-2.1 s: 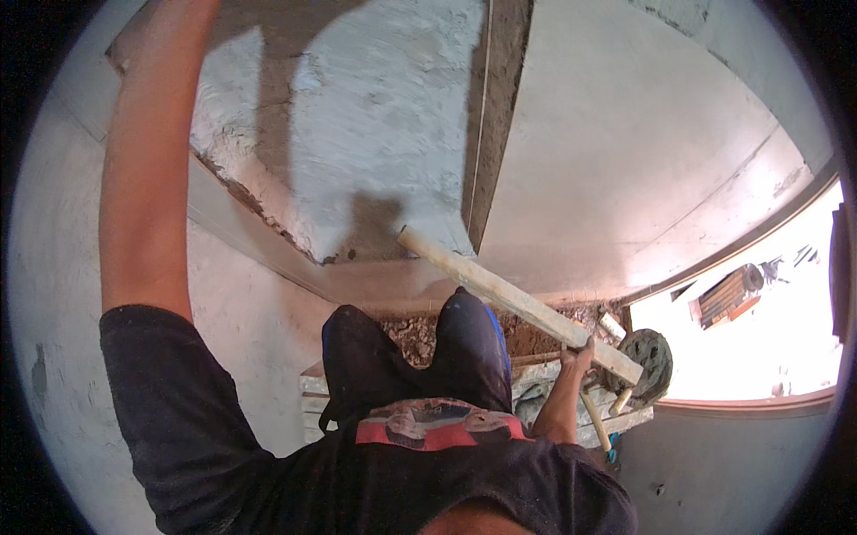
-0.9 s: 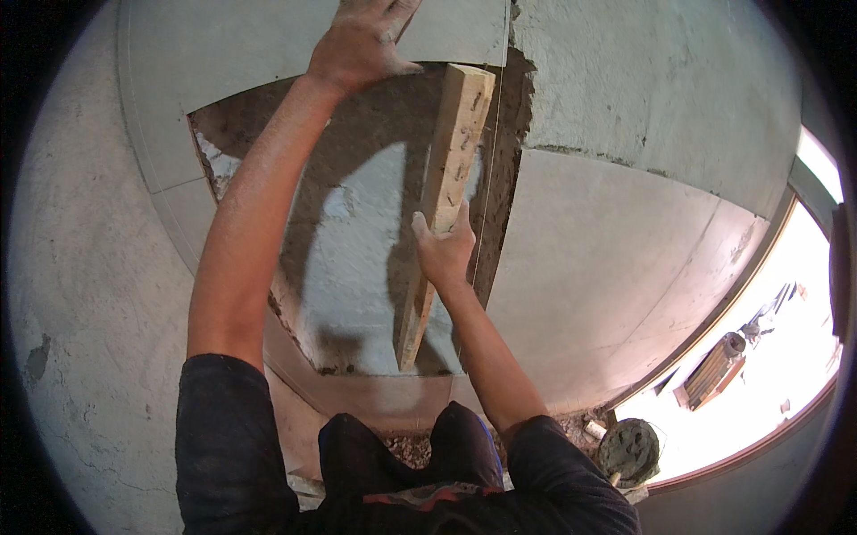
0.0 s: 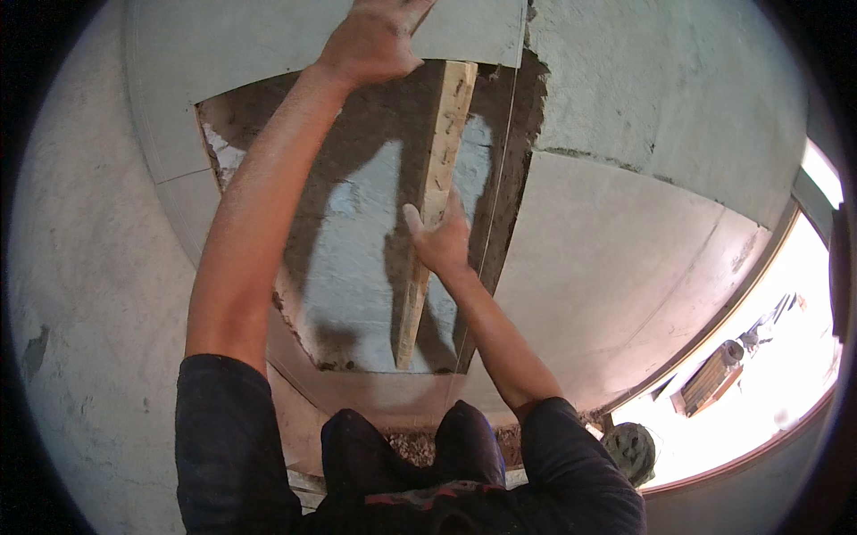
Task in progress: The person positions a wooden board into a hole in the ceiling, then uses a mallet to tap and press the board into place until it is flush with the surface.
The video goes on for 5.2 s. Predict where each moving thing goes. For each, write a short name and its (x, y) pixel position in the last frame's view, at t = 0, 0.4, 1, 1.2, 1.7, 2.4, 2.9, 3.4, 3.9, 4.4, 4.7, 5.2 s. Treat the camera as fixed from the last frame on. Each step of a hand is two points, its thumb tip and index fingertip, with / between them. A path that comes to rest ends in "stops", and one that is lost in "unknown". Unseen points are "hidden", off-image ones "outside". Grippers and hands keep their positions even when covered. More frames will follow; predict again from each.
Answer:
long wooden board: (434, 207) (428, 208) (423, 208) (419, 211) (424, 207) (425, 217) (416, 216) (420, 219) stops
rubber mallet with wooden handle: (574, 495) (574, 495) (574, 495) (574, 495) (574, 495) (574, 495) (574, 495) (574, 495) (574, 495) (574, 495) (568, 476) (551, 428)
right hand: (411, 208)/(444, 178) (412, 127)/(450, 109) (424, 115)/(447, 106) (409, 123)/(439, 109) (401, 109)/(425, 104) (465, 101)/(464, 101) (455, 83)/(441, 91) (427, 85)/(434, 86) (520, 397)/(526, 395) (522, 488)/(532, 490) (520, 470)/(531, 470) (529, 465)/(540, 462)

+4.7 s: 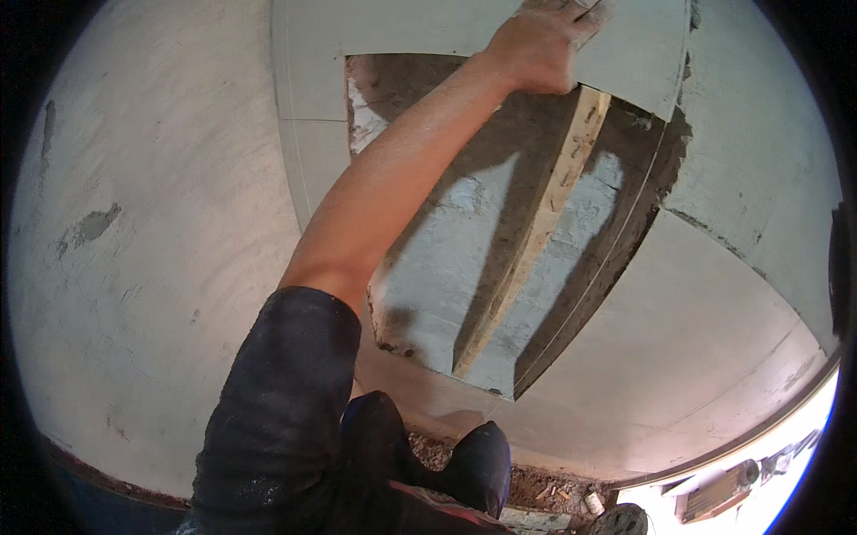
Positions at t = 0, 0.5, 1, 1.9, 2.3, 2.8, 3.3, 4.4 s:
rubber mallet with wooden handle: (562, 532) (575, 478) (587, 378) (258, 99) (240, 105) (254, 81) (245, 82) (360, 154)
left hand: (578, 59)/(600, 9) (566, 63)/(593, 2) (459, 57)/outside (485, 34)/outside (481, 33)/outside (480, 31)/outside (483, 28)/outside (363, 52)/outside
right hand: (517, 510)/(526, 514) (528, 508)/(539, 509) (573, 387)/(573, 388) (338, 81)/(346, 66) (327, 78)/(327, 63) (332, 61)/(339, 45) (319, 60)/(334, 44) (412, 166)/(417, 163)

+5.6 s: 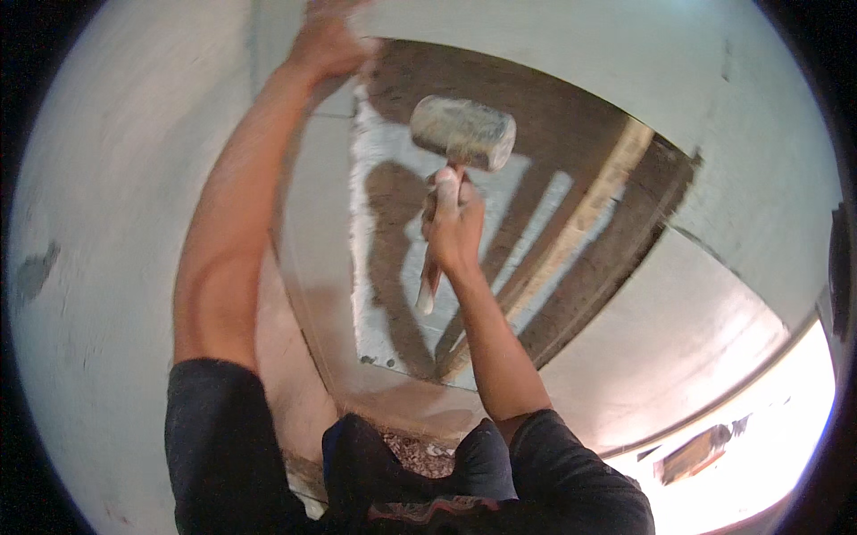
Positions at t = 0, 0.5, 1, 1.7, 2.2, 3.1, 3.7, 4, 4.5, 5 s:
long wooden board: (552, 254) (552, 254) (552, 254) (552, 254) (552, 254) (549, 240) (551, 233) (547, 234) (539, 236) (538, 255)
rubber mallet with wooden handle: (455, 166) (644, 242) (708, 216) (701, 194) (623, 245) (640, 192) (630, 190) (623, 186) (610, 175) (608, 246)
left hand: (385, 37)/outside (505, 62)/outside (515, 71)/(572, 3) (513, 62)/(567, 1) (527, 60)/(585, 0) (520, 63)/outside (521, 64)/outside (512, 60)/outside (513, 53)/outside (508, 65)/outside
right hand: (448, 173)/(439, 189) (636, 240)/(615, 249) (717, 213)/(694, 213) (711, 201)/(689, 209) (619, 245)/(604, 243) (613, 172)/(627, 169) (588, 174)/(599, 159) (583, 172)/(590, 161) (580, 166)/(586, 150) (575, 242)/(582, 230)

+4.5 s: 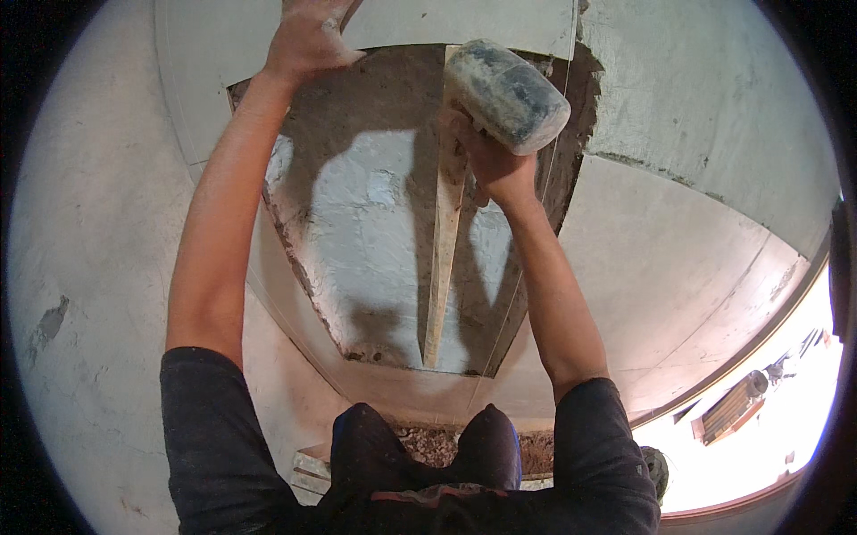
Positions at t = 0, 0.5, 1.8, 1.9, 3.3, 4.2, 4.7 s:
long wooden board: (447, 207) (451, 226) stops
rubber mallet with wooden handle: (501, 120) (517, 198) (217, 115) (219, 114) (228, 105) (215, 120) (228, 120)
left hand: (353, 42)/outside (351, 55)/outside (257, 140)/(222, 117) (257, 140)/(222, 116) (255, 142)/(224, 144) stops
right hand: (458, 123)/(465, 104) (475, 204)/(483, 189) (232, 127)/(234, 106) (231, 126)/(234, 106) (234, 116)/(240, 96) (226, 123)/(233, 110) (234, 128)/(248, 110)

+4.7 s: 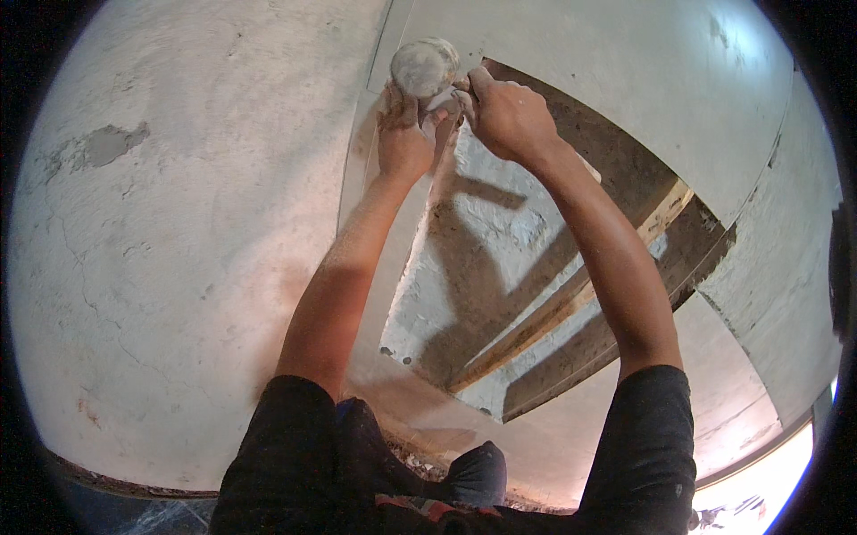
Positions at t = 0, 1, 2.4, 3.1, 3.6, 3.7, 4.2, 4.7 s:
rubber mallet with wooden handle: (458, 83) (569, 214) (501, 163) (485, 150) (491, 158) (493, 168) (536, 189) (498, 91)
left hand: (441, 115)/(411, 92) (503, 98)/(461, 43) (539, 80)/outside (541, 79)/outside (548, 83)/outside (549, 85)/outside (496, 72)/(473, 21) (463, 87)/(440, 47)
right hand: (464, 96)/(478, 88) (557, 221)/(542, 225) (484, 156)/(465, 169) (481, 147)/(465, 163) (486, 156)/(471, 170) (485, 165)/(472, 180) (531, 191)/(521, 198) (492, 103)/(503, 104)

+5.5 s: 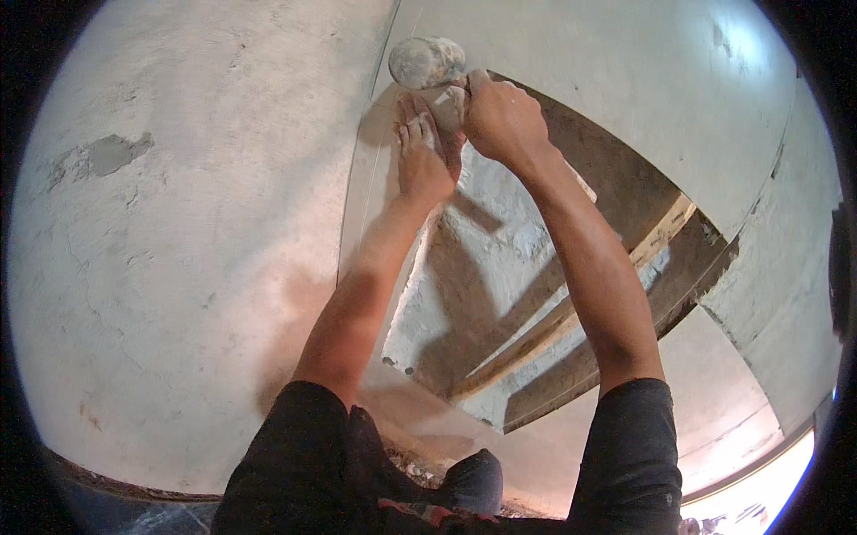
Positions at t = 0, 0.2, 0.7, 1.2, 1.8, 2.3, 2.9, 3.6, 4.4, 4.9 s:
rubber mallet with wooden handle: (461, 82) (431, 67) (465, 23) (487, 19) outside (427, 53) (428, 91) (415, 107) (403, 101) (445, 6)
left hand: (461, 140)/(419, 105) (462, 140)/(423, 102) (469, 131)/(416, 100) (534, 99)/(455, 81) (597, 110)/(578, 137) (589, 120)/(535, 142) (609, 143)/(547, 149) (605, 128)/(571, 136) (605, 131)/(565, 136) (600, 144)/(544, 150)
right hand: (457, 93)/(476, 91) (432, 79)/(451, 76) (465, 31)/(480, 33) (494, 23)/(516, 32) outside (457, 58)/(443, 59) (447, 95)/(443, 94) (430, 114)/(413, 112) (414, 103)/(406, 109) (481, 6)/(476, 8)

